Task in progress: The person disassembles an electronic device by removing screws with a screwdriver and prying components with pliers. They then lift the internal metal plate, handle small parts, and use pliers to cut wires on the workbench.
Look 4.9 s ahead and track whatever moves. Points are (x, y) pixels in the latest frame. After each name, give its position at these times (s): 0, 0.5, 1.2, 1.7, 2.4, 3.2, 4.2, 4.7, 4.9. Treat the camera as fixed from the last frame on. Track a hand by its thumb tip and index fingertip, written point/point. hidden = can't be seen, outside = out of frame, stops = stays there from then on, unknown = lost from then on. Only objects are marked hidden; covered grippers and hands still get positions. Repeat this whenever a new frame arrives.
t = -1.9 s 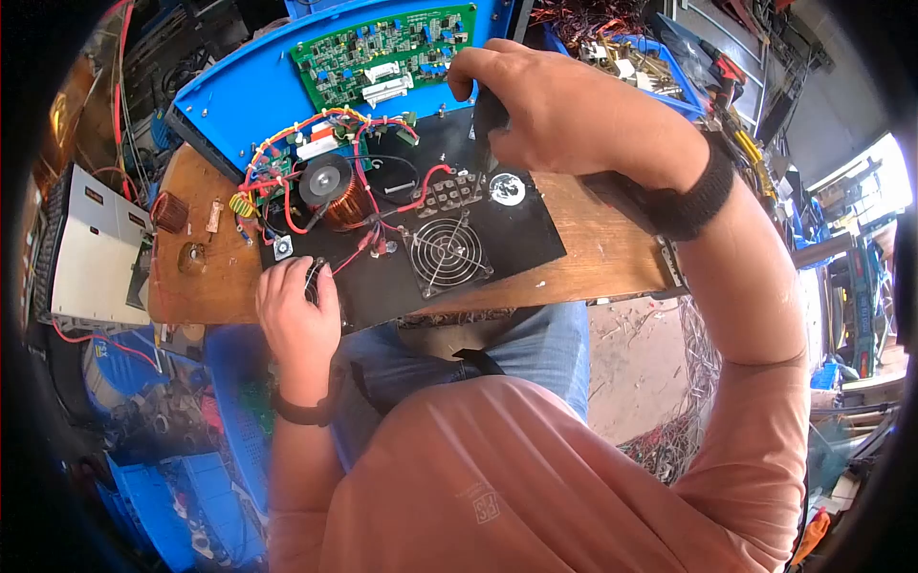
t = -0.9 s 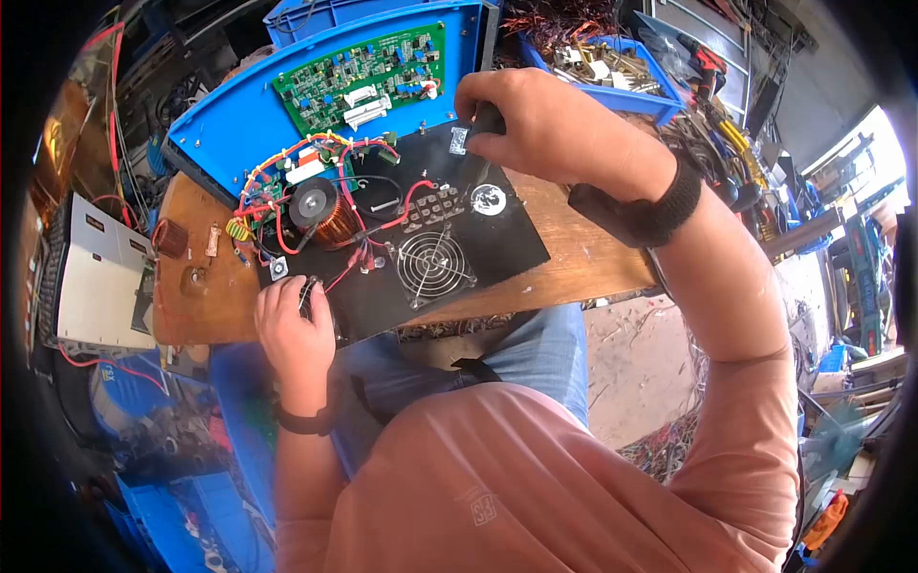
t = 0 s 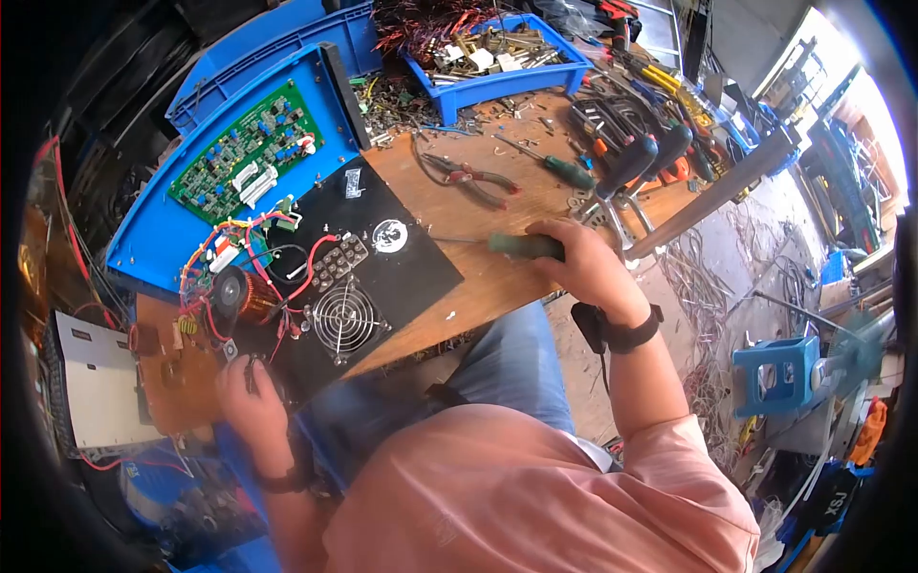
green and black handled screwdriver: (508, 245) (486, 183) (492, 185) (366, 202) (261, 220) (239, 237) (249, 232) (233, 242) (228, 241)
right hand: (544, 264)/(535, 228) (525, 199)/(516, 173) (526, 206)/(521, 178) (379, 195)/(391, 153) (258, 218)/(261, 184) (243, 250)/(241, 211) (250, 243)/(254, 210) (229, 255)/(237, 210) (224, 248)/(222, 220)

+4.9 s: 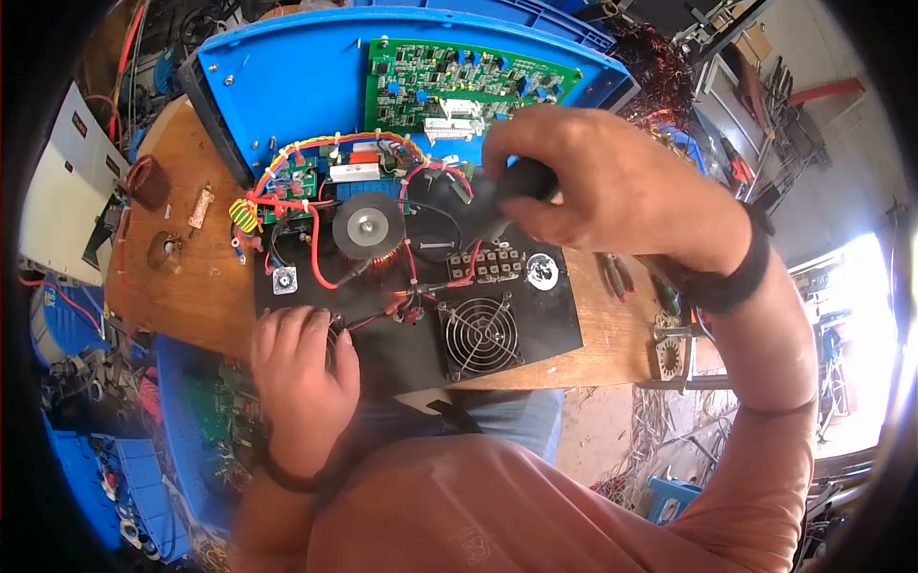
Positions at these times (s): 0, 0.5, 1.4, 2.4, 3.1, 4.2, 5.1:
green and black handled screwdriver: (505, 203) (517, 202) (506, 215) (509, 208) (505, 205) (508, 213) (515, 220)
right hand: (496, 207)/(509, 169) (507, 227)/(535, 175) (493, 197)/(501, 145) (517, 186)/(513, 141) (505, 190)/(511, 139) (502, 190)/(501, 144) (504, 204)/(511, 143)

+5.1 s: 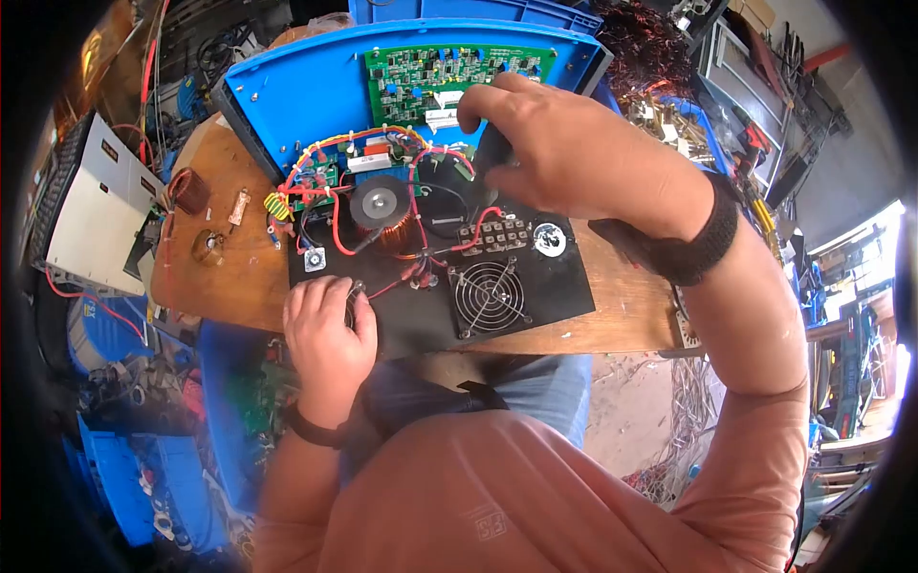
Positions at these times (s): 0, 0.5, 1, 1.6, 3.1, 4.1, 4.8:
green and black handled screwdriver: (485, 175) (490, 178) (487, 168) (492, 166) (545, 171) (509, 180) (531, 165)
right hand: (472, 161)/(474, 114) (507, 147)/(498, 119) (463, 146)/(469, 100) (485, 158)/(499, 108) (559, 169)/(549, 134) (528, 191)/(517, 154) (516, 149)/(533, 139)

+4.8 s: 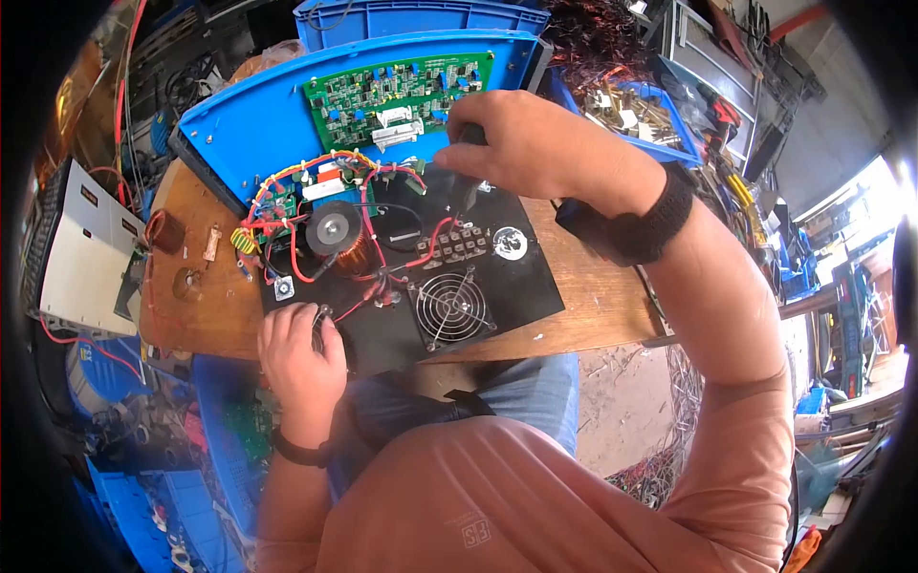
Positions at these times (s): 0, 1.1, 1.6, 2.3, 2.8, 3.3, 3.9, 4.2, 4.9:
green and black handled screwdriver: (466, 175) (450, 175) (433, 176) (455, 176) (457, 177) stops
right hand: (446, 162)/(468, 147) (448, 188)/(473, 168) (418, 184)/(448, 152) (460, 170)/(467, 136) (436, 169)/(454, 133) (456, 148)/(458, 113) (457, 150)/(459, 122) (449, 163)/(455, 128) (435, 170)/(461, 125)

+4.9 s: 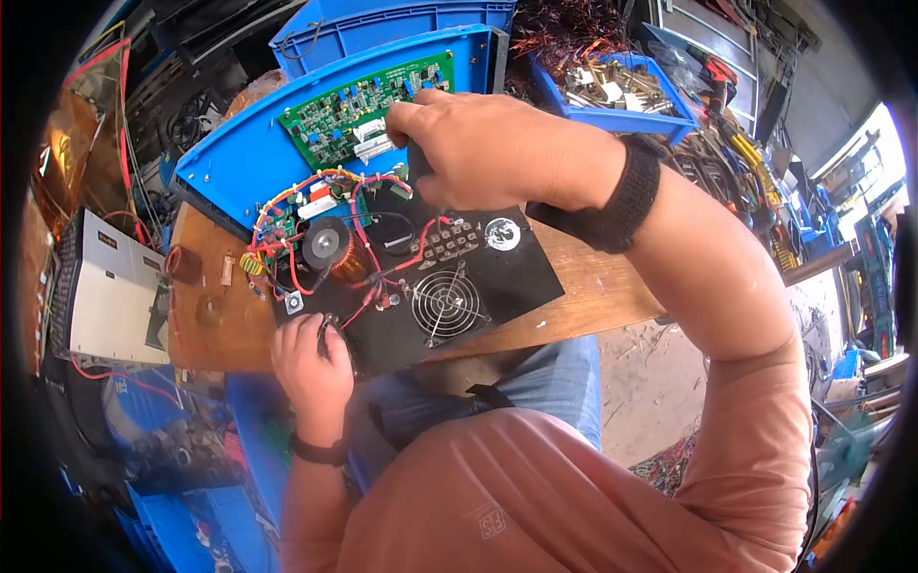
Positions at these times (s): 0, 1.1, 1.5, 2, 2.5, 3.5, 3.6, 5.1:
green and black handled screwdriver: (426, 179) (428, 172) (422, 174) (427, 176) (418, 177) (425, 174) (424, 174) (468, 169)
right hand: (396, 176)/(418, 129) (399, 156)/(401, 121) (411, 156)/(405, 127) (419, 165)/(402, 129) (407, 171)/(405, 131) (412, 175)/(415, 132) (406, 176)/(411, 131) (460, 157)/(479, 131)

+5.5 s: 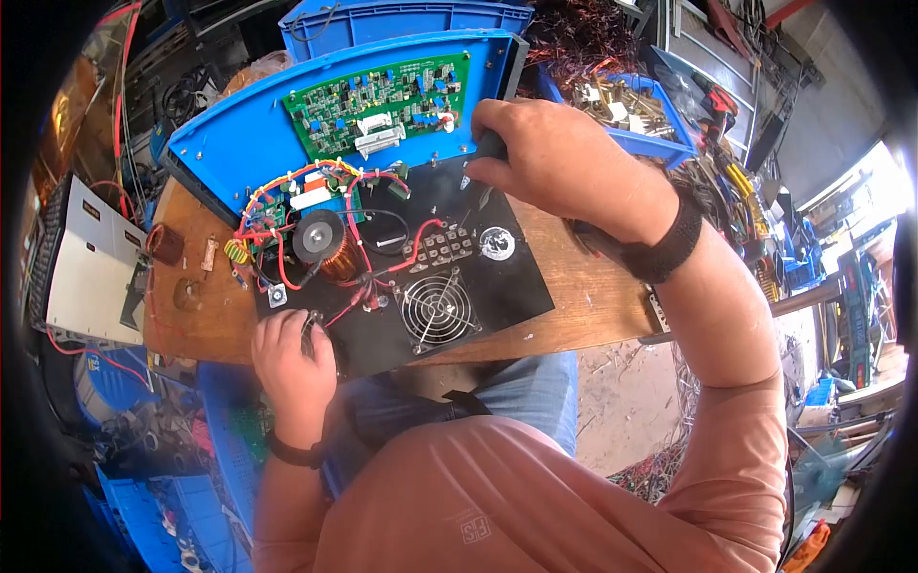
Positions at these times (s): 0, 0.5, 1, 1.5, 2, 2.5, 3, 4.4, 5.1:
green and black handled screwdriver: (482, 175) (474, 170) (477, 168) (465, 176) (452, 177) (459, 168) (452, 162) (446, 176) (463, 179)
right hand: (473, 164)/(492, 138) (456, 154)/(492, 137) (465, 159)/(498, 137) (440, 160)/(474, 146) (446, 170)/(469, 154) (450, 169)/(475, 155) (443, 157)/(463, 135) (416, 150)/(455, 128) (452, 167)/(471, 137)

